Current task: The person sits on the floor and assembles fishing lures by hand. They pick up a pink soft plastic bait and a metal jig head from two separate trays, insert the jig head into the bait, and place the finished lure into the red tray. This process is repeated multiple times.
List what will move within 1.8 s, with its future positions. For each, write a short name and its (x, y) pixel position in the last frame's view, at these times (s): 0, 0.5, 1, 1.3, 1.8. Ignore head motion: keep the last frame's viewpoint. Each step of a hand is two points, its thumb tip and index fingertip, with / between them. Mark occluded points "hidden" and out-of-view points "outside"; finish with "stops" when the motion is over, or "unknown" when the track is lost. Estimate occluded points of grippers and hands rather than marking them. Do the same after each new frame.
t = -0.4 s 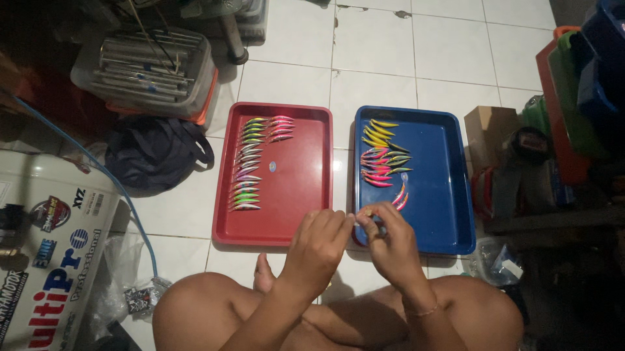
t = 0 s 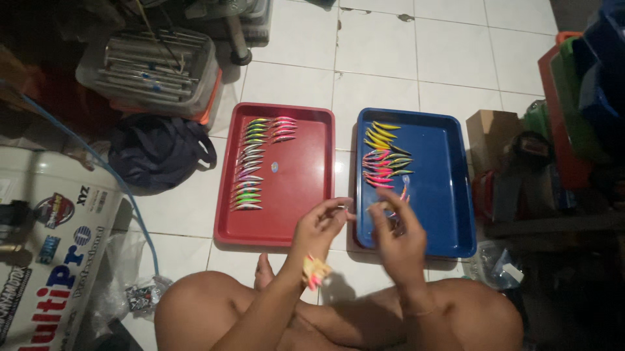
pink fishing lure: (343, 207) (336, 221) (338, 205) (344, 199) (351, 209)
small dark hand tool: (394, 221) (322, 292) (309, 287) (340, 268) (380, 231)
left hand: (345, 215)/(348, 202) (326, 204)/(329, 200) (313, 200)/(319, 199) (316, 199)/(323, 198) (332, 205)/(338, 202)
right hand: (374, 208)/(376, 201) (327, 262)/(303, 254) (311, 270)/(291, 245) (326, 253)/(322, 230) (355, 218)/(351, 205)

